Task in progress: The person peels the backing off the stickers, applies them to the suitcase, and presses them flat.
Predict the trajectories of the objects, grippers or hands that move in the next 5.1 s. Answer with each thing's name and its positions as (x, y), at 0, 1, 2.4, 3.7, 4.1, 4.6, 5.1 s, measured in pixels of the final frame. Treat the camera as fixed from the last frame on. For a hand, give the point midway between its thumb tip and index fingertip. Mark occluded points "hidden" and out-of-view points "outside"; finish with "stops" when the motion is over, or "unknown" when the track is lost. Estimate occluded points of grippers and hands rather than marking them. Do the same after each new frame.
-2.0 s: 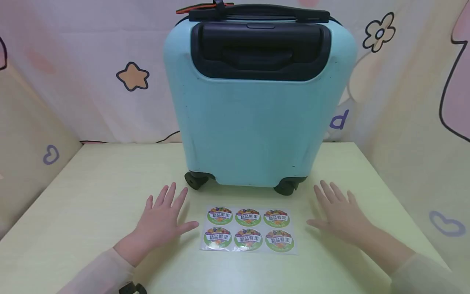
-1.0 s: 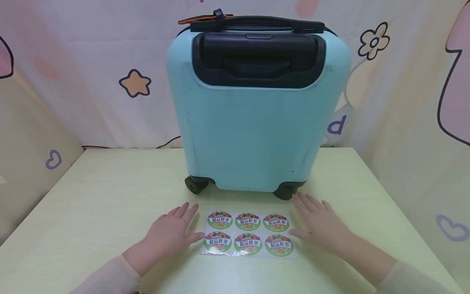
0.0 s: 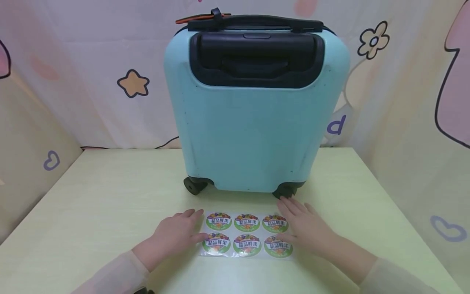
white sticker backing sheet: (247, 234) (247, 234) (247, 234) (255, 232) (255, 234) (257, 229) (257, 228)
oval fruit sticker: (218, 221) (218, 221) (219, 220) (226, 214) stops
oval fruit sticker: (217, 243) (217, 243) (217, 244) (224, 240) (226, 239) stops
left hand: (210, 219) (212, 218) (213, 221) (221, 218) (223, 215) stops
right hand: (277, 214) (264, 217) (242, 223) (223, 218) (225, 217) stops

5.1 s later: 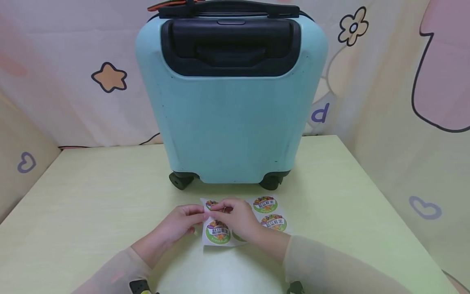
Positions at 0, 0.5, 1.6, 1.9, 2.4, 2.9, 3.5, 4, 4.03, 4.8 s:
oval fruit sticker: (216, 208) (217, 206) (216, 206) (219, 204) (221, 202) (223, 199) (226, 198) (227, 197) (227, 197) (226, 192)
oval fruit sticker: (217, 232) (217, 231) (215, 232) (214, 232) (212, 231) (209, 231) (207, 234) stops
left hand: (214, 209) (213, 209) (207, 211) (206, 211) (204, 212) (201, 212) (199, 212) (200, 204) (202, 203) (221, 191)
right hand: (214, 208) (218, 207) (225, 201) (228, 198) (231, 195) (234, 193) (238, 192) (239, 192) (238, 192) (232, 196)

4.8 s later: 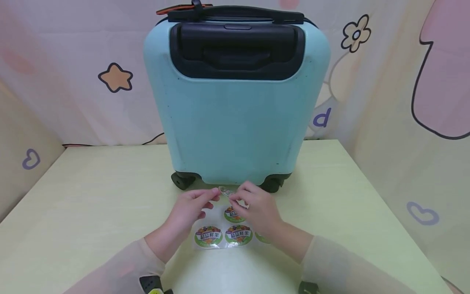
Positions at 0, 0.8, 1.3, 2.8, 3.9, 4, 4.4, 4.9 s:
oval fruit sticker: (228, 193) (228, 184) (224, 185) (219, 143) (205, 130) (201, 126) (193, 112) (187, 106)
left hand: (223, 192) (218, 186) (215, 184) (172, 119) (170, 101) (168, 98) (169, 97) (171, 96)
right hand: (233, 197) (233, 190) (242, 180) (240, 149) (229, 137) (226, 135) (216, 121) (210, 115)

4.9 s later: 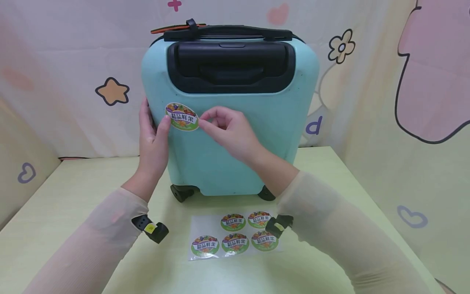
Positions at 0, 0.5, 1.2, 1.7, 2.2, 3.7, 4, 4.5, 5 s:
left hand: (166, 107) (167, 107) (165, 105) (166, 107) (164, 110) (186, 136) (185, 117) (190, 138) (191, 120)

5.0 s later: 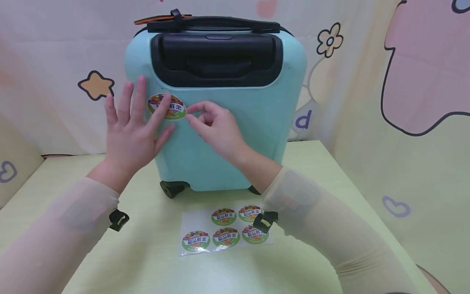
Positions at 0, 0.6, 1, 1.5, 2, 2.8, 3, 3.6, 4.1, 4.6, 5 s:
left hand: (179, 115) (183, 115) (188, 130) unknown
right hand: (193, 118) (193, 118) (193, 118) (194, 119) (197, 121) (215, 100) (215, 101) (214, 103) (214, 105) (219, 130) (229, 171)

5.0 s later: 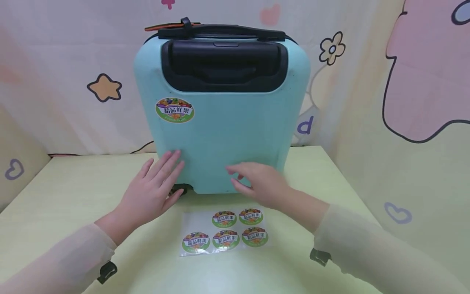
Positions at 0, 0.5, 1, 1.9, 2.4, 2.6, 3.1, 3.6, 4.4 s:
oval fruit sticker: (196, 242) (196, 242) (196, 242) (196, 242) (198, 235) (198, 235) (206, 233) (207, 231) (208, 228)
left hand: (189, 174) (189, 195) (189, 215) (185, 240) (196, 229) (194, 228) (203, 230) (206, 228) (207, 228)
right hand: (232, 174) (238, 203) (238, 215) (222, 236) (223, 236) (223, 236) (208, 230) (204, 228) (208, 226)

